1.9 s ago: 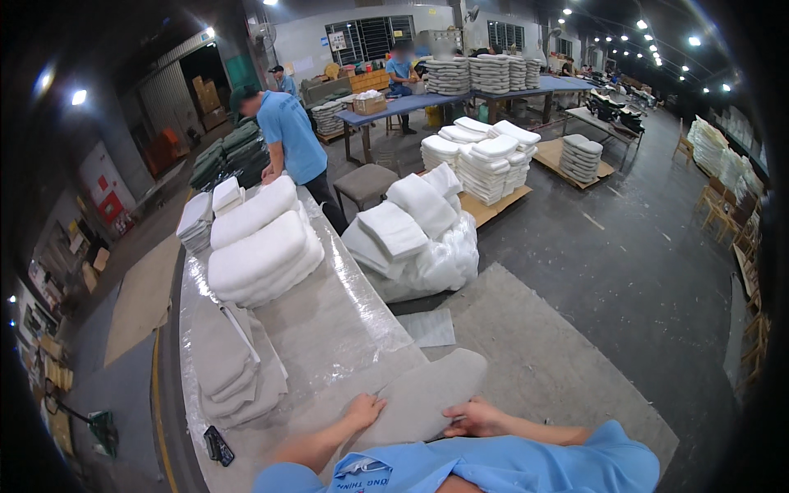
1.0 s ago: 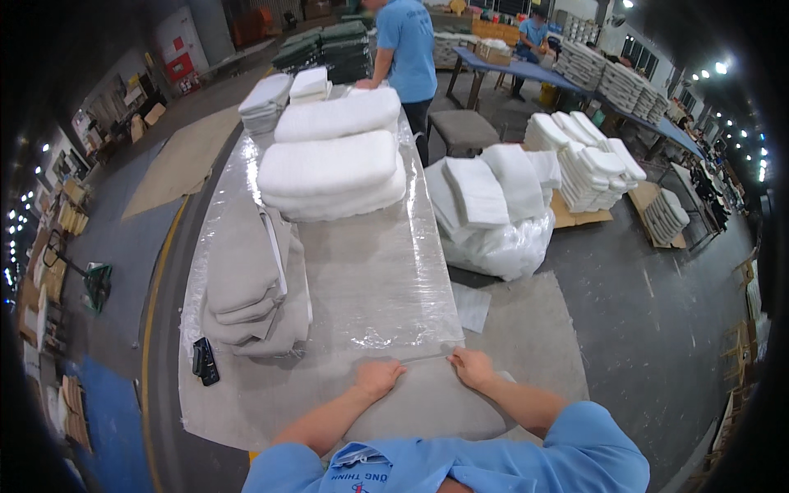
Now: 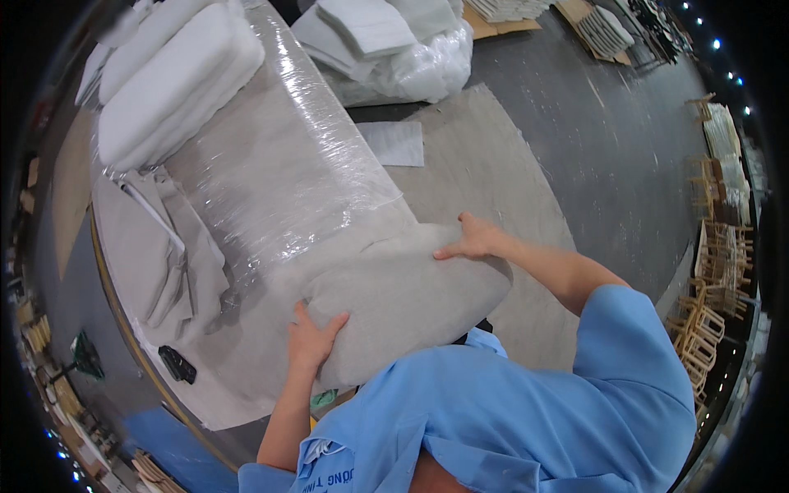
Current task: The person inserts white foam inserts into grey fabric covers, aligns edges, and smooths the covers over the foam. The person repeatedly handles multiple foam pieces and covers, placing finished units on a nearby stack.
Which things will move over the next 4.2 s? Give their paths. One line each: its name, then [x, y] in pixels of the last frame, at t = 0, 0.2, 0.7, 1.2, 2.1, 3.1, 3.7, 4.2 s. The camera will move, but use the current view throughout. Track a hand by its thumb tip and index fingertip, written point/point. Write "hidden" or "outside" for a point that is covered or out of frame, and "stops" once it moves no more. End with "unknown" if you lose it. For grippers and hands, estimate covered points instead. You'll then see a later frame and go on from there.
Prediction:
grey covered cushion: [404, 302] [396, 302] [368, 271] [381, 274] [381, 251] [390, 372] [433, 474] [433, 474]
left hand: [345, 318]/[296, 305] [329, 302]/[294, 298] [313, 282]/[290, 293] [390, 326]/[383, 299] [332, 291]/[311, 285] [421, 381]/[414, 365] [476, 472]/[478, 468] [434, 459]/[433, 442]
right hand: [437, 258]/[465, 219] [428, 241]/[455, 233] [422, 222]/[429, 226] [420, 285]/[408, 261] [459, 208]/[449, 214] [385, 316]/[348, 297] [414, 472]/[387, 459] [376, 372]/[374, 363]

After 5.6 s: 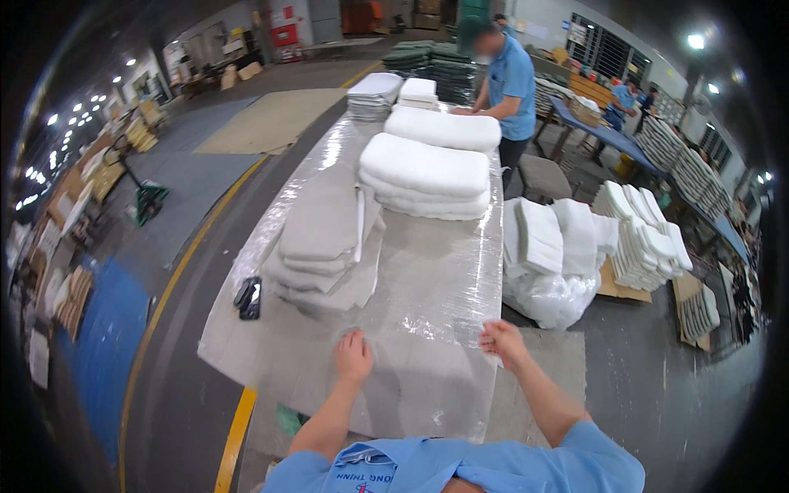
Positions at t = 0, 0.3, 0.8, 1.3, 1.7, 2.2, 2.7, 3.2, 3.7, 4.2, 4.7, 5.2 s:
white foam insert: [425, 161] [425, 161] [420, 159] [487, 186] [456, 351] [432, 402] [424, 412] [430, 419] [424, 425] [425, 423] [422, 422] [420, 432]
left hand: [369, 341]/[364, 327] [387, 352]/[380, 333] [392, 364]/[384, 343] [388, 352]/[379, 332] [389, 361]/[384, 320] [358, 425]/[360, 402] [343, 429]/[341, 406] [386, 454]/[378, 423] [391, 453]/[367, 415] [392, 453]/[366, 416] [388, 449]/[364, 414] [380, 451]/[343, 422]
right hand: [486, 324]/[482, 326] [479, 218]/[481, 219] [471, 157]/[481, 166] [552, 154]/[580, 147] [424, 349]/[404, 287] [516, 401]/[495, 358] [504, 416]/[504, 393] [481, 420]/[472, 400] [401, 403]/[408, 403] [394, 401]/[403, 401] [401, 406]/[405, 403] [361, 428]/[365, 425]

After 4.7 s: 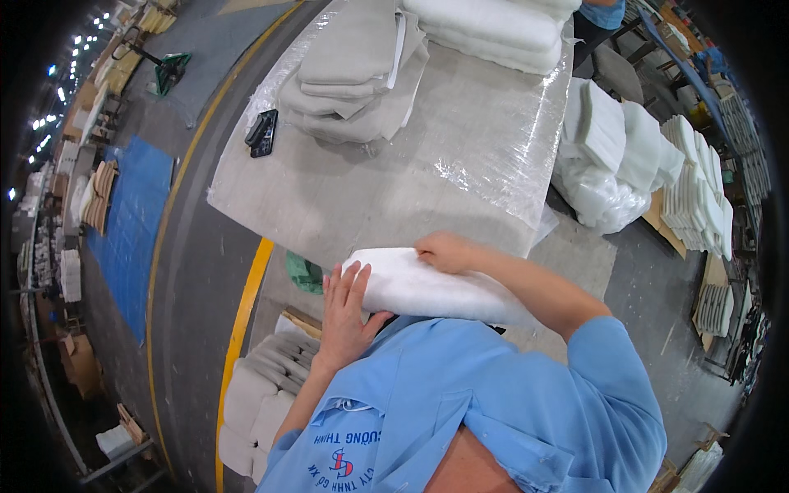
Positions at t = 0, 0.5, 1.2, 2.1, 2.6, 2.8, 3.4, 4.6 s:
white foam insert: [434, 287] [432, 298] [438, 296] [432, 285] [427, 283] [433, 282] [439, 277] [371, 262]
grey fabric cover: [350, 43] [350, 43] [350, 43] [350, 43] [350, 43] [350, 43] [342, 37] [415, 214]
left hand: [389, 315]/[367, 268] [379, 316]/[344, 275] [412, 306]/[418, 283] [370, 240]/[365, 230] [331, 268]/[329, 261] [312, 280]/[309, 277] [333, 57]/[337, 67] [469, 141]/[415, 139]
right hand: [415, 263]/[420, 260] [364, 284]/[371, 280] [414, 288]/[419, 287] [454, 280]/[440, 248] [514, 331]/[497, 287] [511, 329]/[500, 285] [507, 320]/[497, 284] [486, 193]/[475, 137]

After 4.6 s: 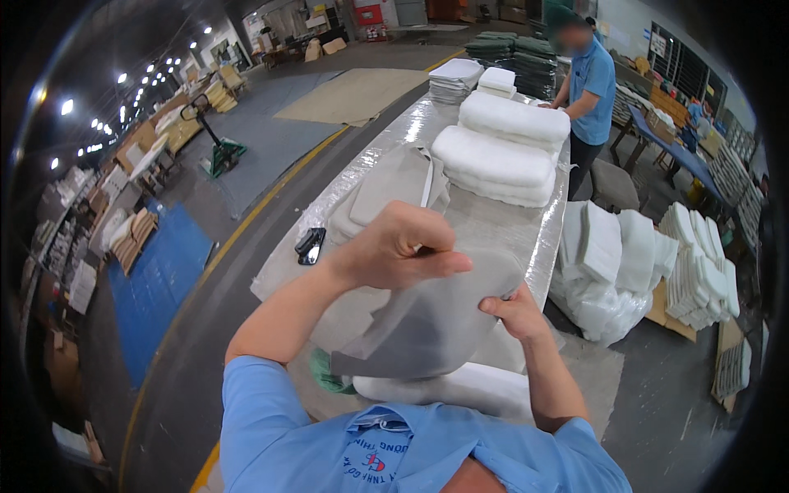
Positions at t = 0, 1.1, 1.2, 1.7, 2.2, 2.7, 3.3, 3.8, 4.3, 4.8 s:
grey fabric cover: [432, 314] [519, 335] [510, 339] [478, 406] [467, 370] [465, 359] [441, 362] [425, 361] [442, 385] [428, 375]
left hand: [461, 260]/[434, 259] [484, 328]/[505, 319] [474, 330]/[496, 323] [401, 375]/[425, 365] [394, 385]/[402, 386] [398, 358]/[401, 352] [371, 375]/[370, 369] [381, 372]/[376, 365] [377, 375]/[381, 364] [372, 366]/[377, 356]
right hand: [481, 301]/[477, 263] [556, 328]/[557, 312] [557, 331]/[557, 318] [524, 389]/[517, 391] [401, 370]/[399, 368] [398, 351]/[403, 344] [370, 355]/[383, 359] [376, 360]/[372, 356] [530, 359]/[522, 340] [522, 409]/[517, 393]

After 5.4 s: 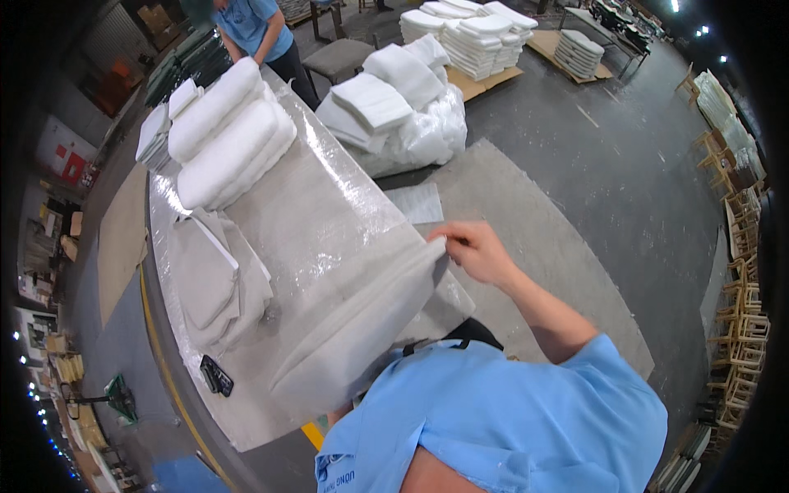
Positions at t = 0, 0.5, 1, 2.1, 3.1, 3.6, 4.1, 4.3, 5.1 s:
grey fabric cover: [364, 327] [399, 336] [414, 329] [398, 340] [392, 323] [389, 321] stops
left hand: [349, 388]/[347, 378] [297, 371]/[295, 364] [445, 275]/[444, 277] [412, 317]/[407, 306] [437, 293]/[423, 289] [428, 293]/[421, 279] [429, 276]/[423, 280] [437, 272]/[433, 273] [445, 277]/[433, 272]
right hand: [446, 248]/[430, 240] [475, 282]/[464, 274] [485, 299]/[479, 298] [447, 311]/[446, 301] [443, 298]/[450, 265] [430, 316]/[443, 312] [426, 300]/[448, 296] [427, 302]/[431, 296] [444, 286]/[436, 286]

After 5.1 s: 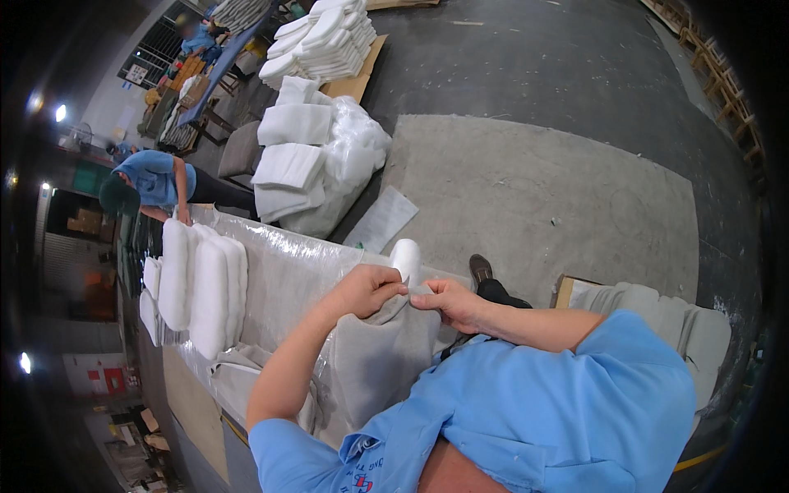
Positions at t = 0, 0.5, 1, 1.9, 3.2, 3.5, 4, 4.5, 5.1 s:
white foam insert: [404, 260] [404, 260] [399, 249] [410, 311] [391, 347] [349, 285] [350, 280] [417, 317] [410, 319]
grey fabric cover: [380, 357] [377, 353] [376, 325] [411, 318] [394, 352] [351, 278] [356, 284] [422, 323] [427, 322]
left hand: [405, 290]/[396, 291] [409, 298]/[396, 307] [401, 263]/[396, 263] [412, 251]/[417, 266] [364, 373]/[374, 373] [354, 350]/[358, 341] [338, 265]/[352, 255] [396, 294]/[407, 305] [397, 290]/[395, 288]
right hand: [411, 297]/[408, 299] [411, 298]/[418, 301] [408, 262]/[406, 268] [424, 260]/[428, 275] [410, 319]/[378, 325] [373, 251]/[366, 238] [360, 299]/[361, 292] [452, 256]/[451, 256] [423, 257]/[424, 257]

